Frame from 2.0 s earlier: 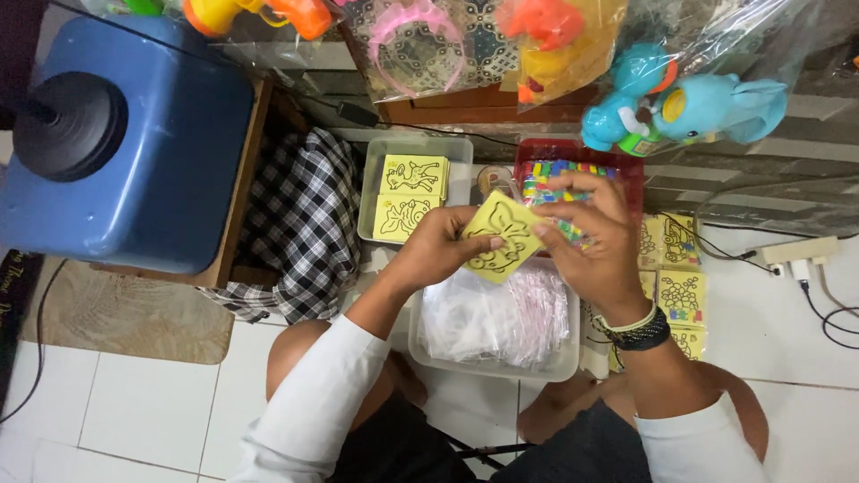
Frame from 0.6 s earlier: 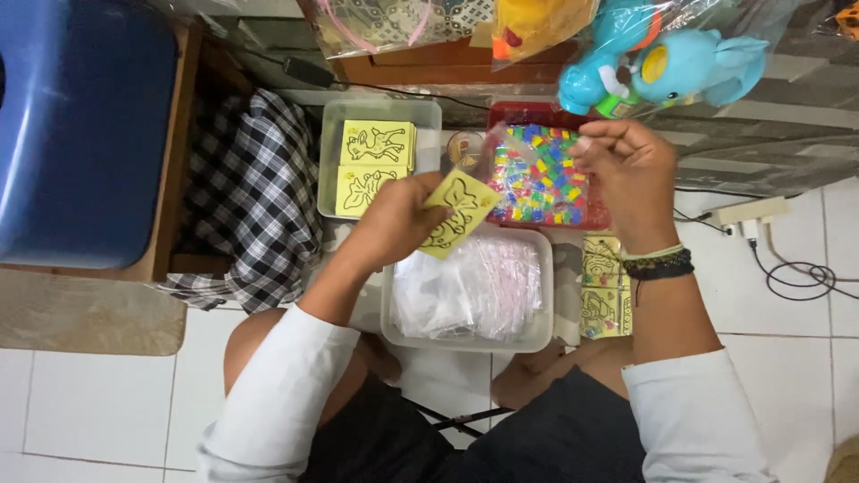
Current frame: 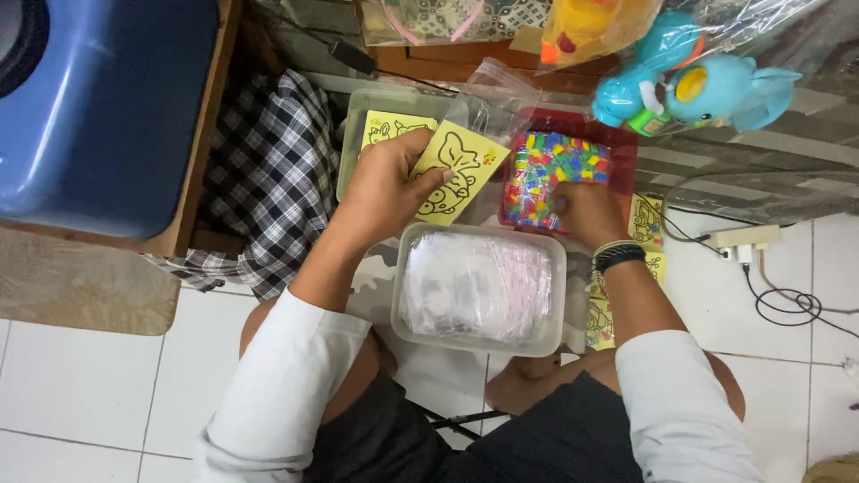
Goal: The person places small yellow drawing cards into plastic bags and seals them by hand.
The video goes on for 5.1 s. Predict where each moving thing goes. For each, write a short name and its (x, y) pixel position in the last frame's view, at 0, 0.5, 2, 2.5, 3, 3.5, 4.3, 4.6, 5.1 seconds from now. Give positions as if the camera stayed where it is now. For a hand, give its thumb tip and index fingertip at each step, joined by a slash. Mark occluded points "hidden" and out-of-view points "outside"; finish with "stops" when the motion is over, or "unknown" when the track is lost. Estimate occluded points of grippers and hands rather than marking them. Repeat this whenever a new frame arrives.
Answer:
yellow goldfish drawing card: (456, 172) (483, 178) (470, 133) (420, 120) (417, 118) (441, 127) (524, 177) (528, 190) (536, 184)
clear plastic bag: (472, 142) (501, 150) (473, 106) (422, 75) (418, 75) (452, 91) (551, 166) (552, 175) (550, 162)
strip of colored paint packets: hidden (634, 148) (475, 130) (423, 116) (418, 118) (443, 128) (526, 183) (536, 196) (537, 187)
left hand: (444, 181)/(449, 162) (469, 184)/(464, 176) (457, 145)/(459, 110) (416, 126)/(407, 103) (404, 126)/(406, 91) (427, 137)/(430, 107) (507, 187)/(515, 168) (518, 204)/(525, 182) (521, 191)/(520, 186)
right hand: (561, 208)/(555, 199) (641, 164)/(653, 152) (610, 135)/(620, 114) (501, 137)/(502, 129) (519, 132)/(522, 128) (536, 137)/(542, 131) (606, 151)/(620, 148) (567, 173)/(581, 149) (616, 168)/(645, 119)

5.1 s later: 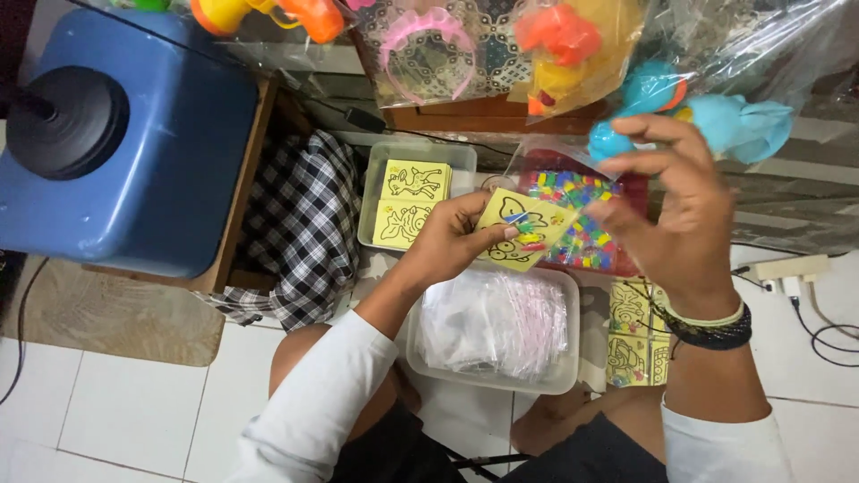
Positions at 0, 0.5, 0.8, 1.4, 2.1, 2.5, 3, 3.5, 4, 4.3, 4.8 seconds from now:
yellow goldfish drawing card: (525, 228) (517, 228) (521, 231) (505, 229) (520, 225) (501, 223) (498, 220) (498, 229) (524, 229) (578, 237) (741, 263)
clear plastic bag: (536, 208) (523, 213) (522, 218) (511, 212) (526, 206) (505, 198) (498, 216) (498, 229) (524, 229) (578, 237) (741, 263)
strip of colored paint packets: (526, 231) (517, 238) (512, 241) (501, 250) hidden hidden hidden (492, 246) (526, 259) (588, 273) (733, 292)
left hand: (512, 234)/(510, 230) (512, 241)/(518, 210) (507, 224)/(516, 204) (494, 196)/(500, 182) (499, 230)/(499, 156) (490, 212)/(500, 189) (485, 211)/(495, 187) (484, 209)/(484, 203) (491, 214)/(488, 207) (526, 227)/(524, 222) (461, 245)/(466, 234)
right hand: (581, 214)/(601, 172) (557, 218)/(564, 214) (549, 227)/(553, 216) (537, 214)/(537, 205) (566, 186)/(549, 199) (553, 191)/(560, 154) (529, 210)/(529, 190) (527, 215)/(531, 206) (549, 220)/(556, 199) (600, 231)/(605, 218) (757, 269)/(772, 261)

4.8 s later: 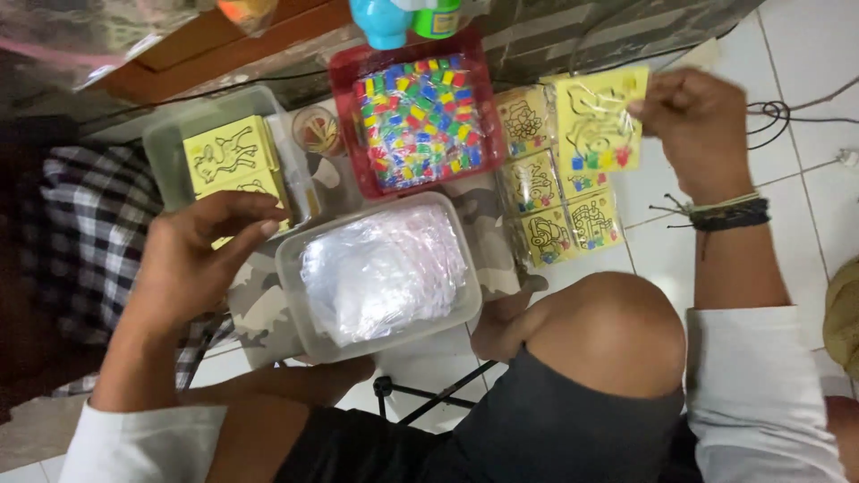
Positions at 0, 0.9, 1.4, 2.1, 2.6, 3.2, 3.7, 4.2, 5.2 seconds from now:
yellow goldfish drawing card: (600, 119) (547, 236) (548, 250) stops
clear plastic bag: (600, 119) (547, 236) (548, 250) stops
strip of colored paint packets: (600, 160) (552, 255) (552, 255) hidden hidden hidden hidden hidden hidden
yellow big-eyed fish drawing card: (246, 208) (246, 208) (246, 208) (246, 208) (246, 208) (246, 208) (246, 208) (255, 202) (289, 178)
clear plastic bag: hidden hidden hidden (369, 248) (347, 255) (355, 246) (328, 229) (39, 164) outside
left hand: (270, 231)/(273, 214) (294, 236)/(293, 209) (360, 306)/(356, 264) (354, 287)/(357, 244) (332, 285)/(326, 238) (334, 249)/(336, 239) (323, 262)/(329, 247) (73, 220)/(64, 201) (46, 206)/(37, 191)
right hand: (636, 111)/(647, 95) (564, 230)/(569, 230) (624, 168)/(615, 163) (386, 231)/(375, 213) (358, 231)/(355, 220) (352, 261)/(340, 206) (364, 223)/(354, 210) (281, 196)/(270, 171) (321, 162)/(327, 158)

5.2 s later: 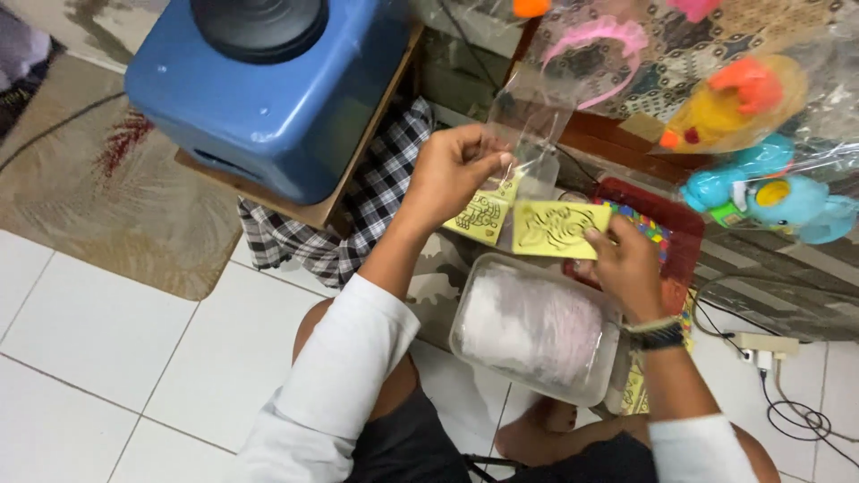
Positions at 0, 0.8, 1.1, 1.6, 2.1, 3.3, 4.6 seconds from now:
yellow big-eyed fish drawing card: (560, 229) (697, 251) (703, 255) (673, 262) (599, 283) (581, 236) (632, 269)
clear plastic bag: (529, 123) (617, 257) (615, 260) (610, 261) (615, 266) (601, 218) (647, 251)
left hand: (506, 163)/(506, 153) (597, 274)/(600, 267) (597, 280)/(601, 274) (592, 286)/(592, 276) (593, 282)/(591, 276) (568, 237)/(562, 230) (611, 270)/(609, 266)
right hand: (588, 236)/(590, 235) (726, 270)/(729, 263) (739, 272)/(738, 260) (706, 265)/(714, 258) (627, 295)/(636, 279) (668, 267)/(665, 254) (738, 261)/(742, 239)

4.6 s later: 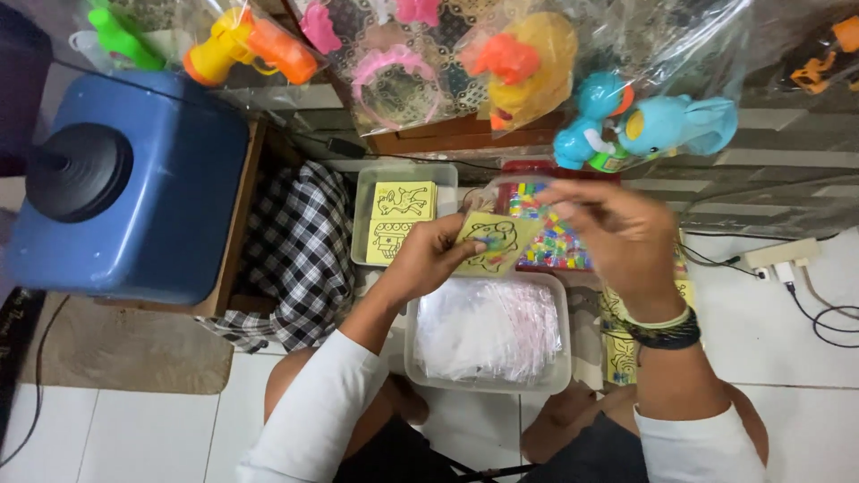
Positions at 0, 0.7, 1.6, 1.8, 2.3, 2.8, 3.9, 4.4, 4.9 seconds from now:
yellow big-eyed fish drawing card: (493, 244) (398, 197) (430, 211) (469, 222) (483, 236) (486, 237) (462, 237) (478, 246) (465, 237)
clear plastic bag: (505, 223) (402, 170) (441, 187) (486, 205) (495, 222) (494, 216) (466, 218) (488, 220) (470, 211)
strip of colored paint packets: (493, 247) (394, 212) (424, 221) (461, 233) (478, 249) (480, 252) hidden (466, 260) (458, 256)
thin wooden stick: hidden hidden (532, 182) (541, 185) (512, 214) hidden hidden hidden hidden
left hand: (481, 251)/(476, 249) (393, 204)/(390, 195) (415, 217)/(415, 203) (450, 231)/(447, 216) (472, 244)/(470, 233) (477, 248)/(477, 237) (453, 217)/(454, 204) (467, 241)/(463, 187) (454, 221)/(457, 199)
right hand: (551, 208)/(547, 187) (484, 201)/(489, 187) (564, 181)/(584, 170) (573, 190)/(596, 178) (524, 212)/(526, 207) (556, 183)/(555, 153) (492, 225)/(490, 233) (514, 212)/(514, 228) (510, 212)/(532, 161)

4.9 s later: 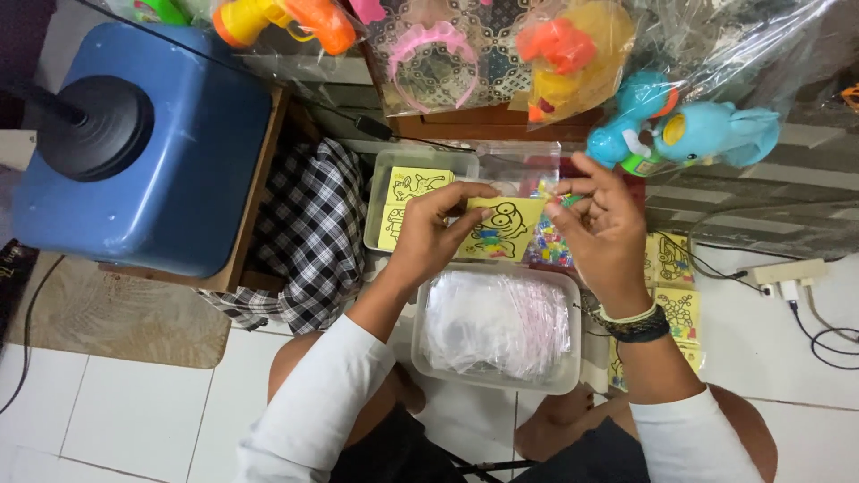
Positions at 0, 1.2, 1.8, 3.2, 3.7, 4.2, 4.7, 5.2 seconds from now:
yellow big-eyed fish drawing card: (502, 229) (495, 230) (498, 225) (678, 305) (671, 316) stops
clear plastic bag: (510, 203) (495, 227) (498, 225) (678, 305) (671, 316) stops
strip of colored paint packets: (494, 248) (488, 239) (495, 244) (678, 322) (670, 327) stops
left hand: (492, 212)/(499, 190) (476, 214)/(474, 206) (472, 213)/(472, 204) (436, 240)/(440, 223) (443, 256)/(446, 239) (476, 330)/(477, 312) (479, 317)/(479, 312) (479, 308)/(479, 302)
right hand: (550, 207)/(578, 157) (528, 216)/(531, 212) (530, 217)/(537, 203) (687, 309)/(690, 303) (686, 308)/(698, 293) (799, 231)/(799, 220) (537, 273)/(530, 267) (536, 288)/(534, 276)

